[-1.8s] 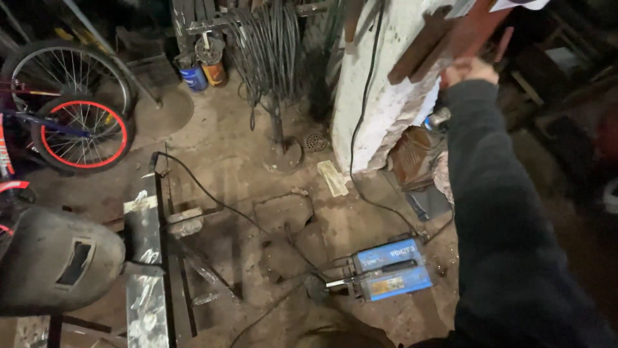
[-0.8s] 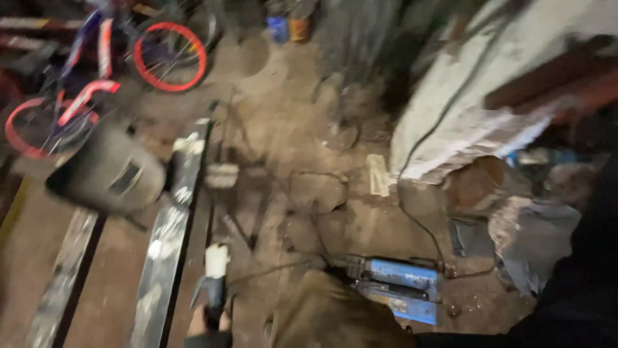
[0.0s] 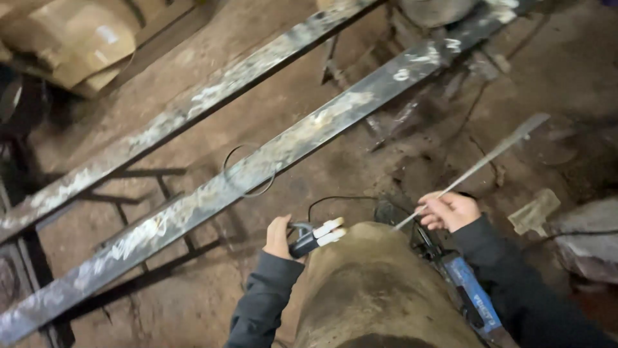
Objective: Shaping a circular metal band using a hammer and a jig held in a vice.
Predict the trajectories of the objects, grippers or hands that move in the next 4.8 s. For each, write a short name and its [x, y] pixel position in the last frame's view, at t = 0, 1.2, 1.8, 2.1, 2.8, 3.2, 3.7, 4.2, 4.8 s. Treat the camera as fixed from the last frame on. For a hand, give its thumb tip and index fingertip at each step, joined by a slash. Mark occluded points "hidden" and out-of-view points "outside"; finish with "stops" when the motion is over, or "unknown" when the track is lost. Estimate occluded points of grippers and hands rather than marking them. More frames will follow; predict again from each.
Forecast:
open circular metal band: [249, 170] [249, 170] [249, 170] [249, 170] [248, 173] [251, 173] [225, 187] [207, 189] [194, 189]
black and white welding electrode holder: [309, 241] [322, 243] [321, 244] [245, 249] [170, 202] [165, 206] [159, 205] stops
thin welding electrode rod: [473, 170] [398, 182] [400, 175] [291, 166] [189, 168] [172, 166] stops
left hand: [302, 249]/[286, 217] [297, 234]/[287, 222] [304, 240]/[289, 223] [258, 249]/[228, 242] [183, 218]/[154, 211] [179, 222]/[157, 212] [219, 208]/[222, 202] [218, 202]/[215, 201] [208, 223]/[198, 222]
right hand: [431, 202]/[424, 204] [396, 191]/[385, 194] [396, 183]/[378, 189] [374, 194]/[371, 202] [267, 196]/[273, 197] [274, 183]/[276, 185] [254, 179]/[253, 172] [228, 204]/[247, 191] [224, 212]/[231, 200]

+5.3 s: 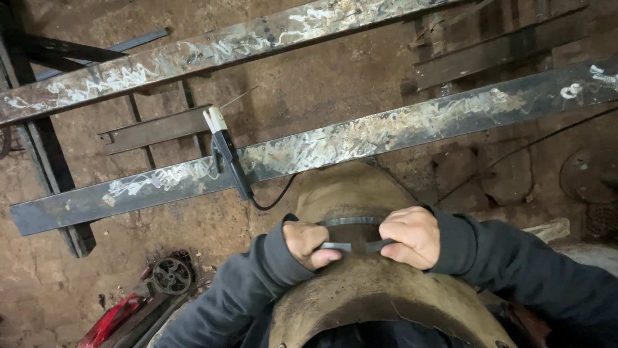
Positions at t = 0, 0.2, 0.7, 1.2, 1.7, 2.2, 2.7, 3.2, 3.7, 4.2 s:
open circular metal band: [354, 234] [350, 236] [342, 210] [330, 161] [327, 159] [326, 162] stops
left hand: [338, 259]/[323, 248] [343, 254]/[335, 241] [340, 219]/[327, 210] [332, 176]/[318, 170] [334, 174]/[319, 169] [337, 174]/[322, 169] [337, 175]/[322, 168] [337, 174]/[321, 167] [336, 172]/[321, 167] [329, 164]/[319, 162]
right hand: [384, 254]/[397, 245] [377, 251]/[390, 244] [370, 224]/[380, 217] [354, 174]/[363, 171] [354, 171]/[364, 171] [354, 172]/[364, 171] [353, 173]/[364, 172] [352, 172]/[364, 170] [351, 170]/[360, 168] [358, 163]/[365, 164]

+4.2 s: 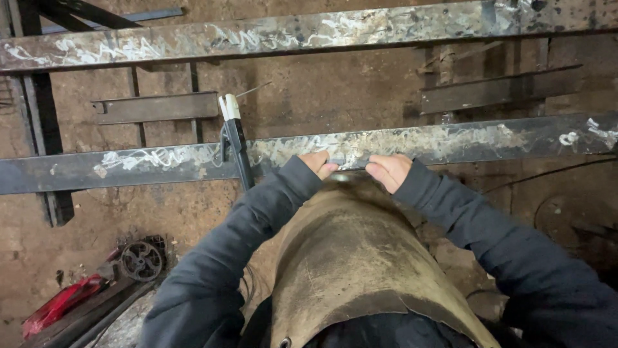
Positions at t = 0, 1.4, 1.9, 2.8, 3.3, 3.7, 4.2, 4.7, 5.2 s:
open circular metal band: [350, 166] [350, 190] [345, 196] [178, 299] [52, 292] outside outside outside outside
left hand: [338, 167]/[327, 165] [318, 183]/[323, 180] [308, 200]/[311, 192] [153, 325]/[157, 310] [32, 326]/[38, 311] outside outside outside outside
right hand: [368, 171]/[373, 172] [382, 182]/[376, 168] [382, 188]/[371, 170] [195, 279]/[183, 265] [60, 265]/[46, 255] outside outside outside outside

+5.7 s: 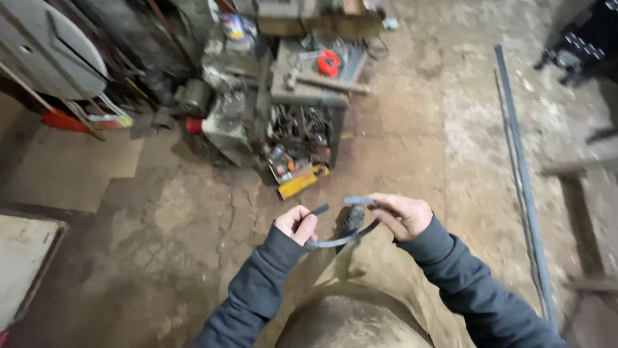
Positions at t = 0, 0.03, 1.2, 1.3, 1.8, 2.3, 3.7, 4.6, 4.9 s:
open circular metal band: [342, 222] [339, 212] outside outside outside outside outside outside outside
ball-peen hammer with wooden handle: [326, 83] [326, 83] [361, 94] [378, 73] outside outside [378, 2] outside [376, 5]
left hand: [311, 218]/[312, 223] [307, 206]/[309, 214] outside outside outside outside outside outside outside
right hand: [378, 211]/[373, 196] [374, 198]/[368, 183] [365, 112]/[371, 110] [375, 95]/[380, 94] [376, 27]/[382, 27] [375, 22]/[382, 21] [378, 27]/[383, 31] stops

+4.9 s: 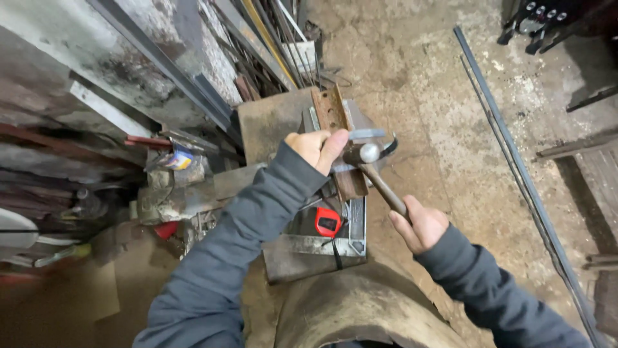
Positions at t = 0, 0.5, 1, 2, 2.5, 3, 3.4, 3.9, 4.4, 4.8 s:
open circular metal band: [359, 149] [353, 136] [353, 140] [314, 146] [304, 210] [338, 241] [345, 286] [348, 288] [344, 256] [350, 244]
ball-peen hammer with wooden handle: [382, 185] [389, 189] [375, 182] [341, 249] [330, 258] [340, 258] stops
left hand: [344, 132]/[331, 149] [324, 133]/[315, 150] [332, 128]/[328, 144] [267, 122]/[274, 151] [249, 207]/[263, 235] [290, 226]/[301, 236] [323, 257]/[318, 272] [332, 256]/[325, 269] [297, 226]/[306, 236] [303, 235]/[309, 222]
right hand: [393, 214]/[403, 208] [398, 218]/[406, 213] [387, 213]/[396, 206] [365, 262]/[370, 249] [341, 269]/[341, 243] [367, 239]/[366, 223] [371, 260]/[367, 255] [370, 264]/[368, 257] [375, 244]/[373, 243] [381, 218]/[374, 224]

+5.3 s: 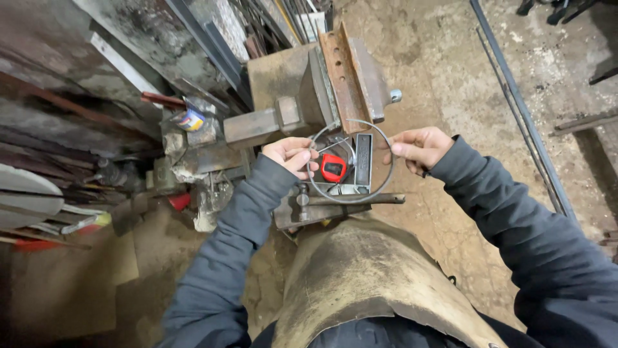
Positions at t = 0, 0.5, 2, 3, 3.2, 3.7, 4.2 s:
open circular metal band: [351, 161] [351, 142] [348, 141] [348, 140] [348, 140] [350, 138] [360, 112]
left hand: [308, 153]/[311, 144] [307, 136]/[310, 124] [304, 136]/[309, 125] [303, 135]/[308, 125] [303, 135]/[308, 124] [306, 133]/[309, 122] [321, 112]/[326, 104]
right hand: [396, 145]/[383, 145] [391, 136]/[383, 129] [390, 135]/[381, 128] [388, 134]/[380, 127] [388, 133]/[380, 126] [399, 122]/[386, 124] [412, 107]/[408, 97]

